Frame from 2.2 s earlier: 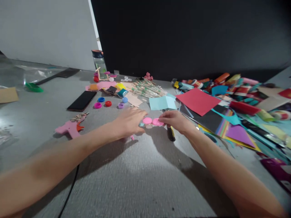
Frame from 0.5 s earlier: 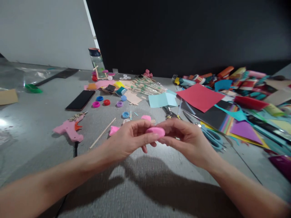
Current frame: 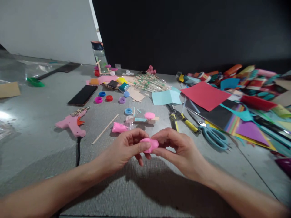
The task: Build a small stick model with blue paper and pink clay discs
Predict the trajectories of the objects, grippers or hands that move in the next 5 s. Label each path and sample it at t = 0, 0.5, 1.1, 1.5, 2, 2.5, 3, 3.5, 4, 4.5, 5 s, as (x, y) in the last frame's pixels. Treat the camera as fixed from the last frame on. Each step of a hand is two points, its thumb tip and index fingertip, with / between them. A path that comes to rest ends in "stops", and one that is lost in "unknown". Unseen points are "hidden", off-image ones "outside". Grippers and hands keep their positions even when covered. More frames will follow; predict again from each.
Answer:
pink clay disc: (149, 145) (147, 148) (148, 153) (146, 146) (148, 152) (150, 152) (150, 153) (152, 153) (152, 150) (155, 144) (162, 118)
left hand: (155, 144)/(151, 145) (153, 146)/(150, 147) (151, 150)/(149, 151) (150, 143)/(149, 142) (151, 147)/(152, 151) (151, 155)/(152, 151) (152, 160)/(152, 154) (152, 159)/(153, 155) (154, 151)/(154, 150) (159, 144)/(156, 141) (150, 122)/(151, 109)
right hand: (152, 150)/(151, 145) (151, 151)/(148, 147) (148, 161)/(141, 147) (150, 168)/(144, 128) (149, 159)/(142, 140) (149, 159)/(144, 147) (148, 160)/(144, 147) (148, 170)/(144, 148) (153, 146)/(156, 145) (156, 141)/(159, 145) (161, 115)/(166, 118)

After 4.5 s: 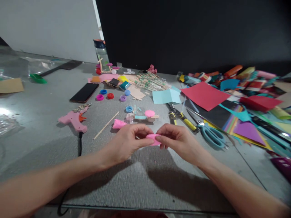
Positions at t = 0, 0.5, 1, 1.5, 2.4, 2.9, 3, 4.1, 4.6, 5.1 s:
pink clay disc: (154, 139) (161, 116) (160, 116) (158, 117) (157, 116) (158, 117) (158, 117) (161, 115) (168, 110) (155, 129)
left hand: (157, 139)/(155, 137) (150, 119)/(151, 107) (154, 120)/(155, 111) (154, 114)/(154, 112) (154, 116)/(157, 110) (155, 115)/(157, 111) (156, 115)/(157, 110) (156, 116)/(157, 112) (155, 114)/(155, 104) (158, 131)/(154, 132)
right hand: (155, 136)/(158, 140) (160, 113)/(165, 116) (159, 113)/(163, 116) (158, 113)/(161, 116) (159, 114)/(158, 113) (157, 117)/(158, 117) (157, 117)/(158, 117) (162, 117)/(162, 116) (169, 113)/(170, 111) (156, 136)/(156, 124)

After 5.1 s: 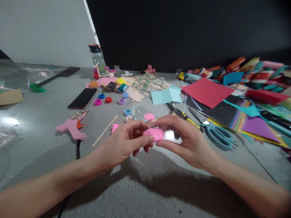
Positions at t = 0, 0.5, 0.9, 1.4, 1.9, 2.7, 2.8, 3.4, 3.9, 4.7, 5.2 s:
pink clay disc: (154, 134) (149, 142) (151, 140) (150, 143) (148, 142) (143, 149) (144, 153) (144, 138) (144, 139) (149, 151) (150, 153)
small pink clay scrap: hidden hidden hidden hidden hidden (161, 143) (167, 124) hidden hidden (132, 125) (132, 125)
left hand: (158, 136)/(154, 137) (155, 137)/(152, 139) (153, 137)/(157, 141) (153, 139)/(157, 141) (158, 144)/(155, 141) (158, 151)/(151, 152) (157, 151)/(151, 153) (151, 136)/(150, 135) (148, 134)/(148, 135) (154, 146)/(156, 148) (156, 148)/(154, 148)
right hand: (155, 142)/(154, 128) (154, 145)/(152, 140) (158, 140)/(148, 131) (156, 145)/(150, 136) (154, 147)/(153, 144) (158, 139)/(160, 142) (162, 127)/(164, 129) (154, 142)/(149, 143) (153, 159)/(150, 120) (158, 152)/(145, 135) (153, 160)/(139, 136)

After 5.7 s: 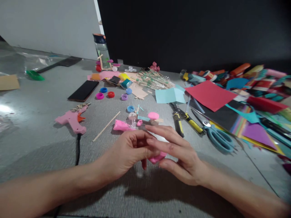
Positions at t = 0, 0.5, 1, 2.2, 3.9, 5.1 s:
pink clay disc: (157, 156) (159, 152) (160, 146) hidden hidden (153, 147)
left hand: (164, 149)/(162, 151) (164, 149)/(165, 135) (164, 150)/(164, 152) unknown
right hand: (162, 164)/(148, 137) (162, 163)/(153, 135) (163, 158)/(157, 138) (72, 212)/(80, 133) outside/(133, 138) (154, 148)/(154, 143)

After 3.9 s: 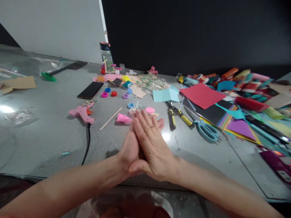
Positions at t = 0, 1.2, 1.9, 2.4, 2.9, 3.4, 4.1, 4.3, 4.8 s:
left hand: (134, 112)/(155, 109) (150, 133)/(148, 130) (149, 133)/(148, 129) (147, 129)/(148, 132) (148, 130)/(146, 131) (147, 133)/(146, 131) (147, 130)/(148, 132) (147, 129)/(146, 129) (147, 130)/(145, 130)
right hand: (124, 170)/(132, 116) (147, 128)/(148, 126) (144, 129)/(147, 133) (145, 130)/(146, 132) (145, 130)/(147, 133) (145, 129)/(147, 132) (146, 129)/(147, 130) (144, 133)/(144, 126) (144, 136)/(141, 129)

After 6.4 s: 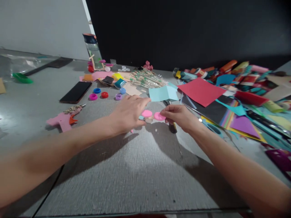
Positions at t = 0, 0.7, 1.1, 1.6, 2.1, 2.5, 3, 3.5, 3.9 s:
pink clay disc: (160, 116) (154, 117) (153, 117) (151, 118) (151, 117) stops
left hand: (147, 123)/(150, 105) (151, 113)/(156, 107) (150, 115)/(157, 106) (151, 114)/(157, 105) (151, 114)/(157, 105) (150, 116)/(156, 106) (154, 115)/(152, 114) (128, 99)/(132, 95) (127, 117)/(127, 101)
right hand: (158, 112)/(163, 116) (153, 111)/(157, 116) (152, 111)/(155, 114) (157, 122)/(150, 117) (157, 124)/(150, 116) (156, 121)/(154, 113) (157, 117)/(155, 115) (164, 114)/(161, 109) (154, 122)/(154, 109)

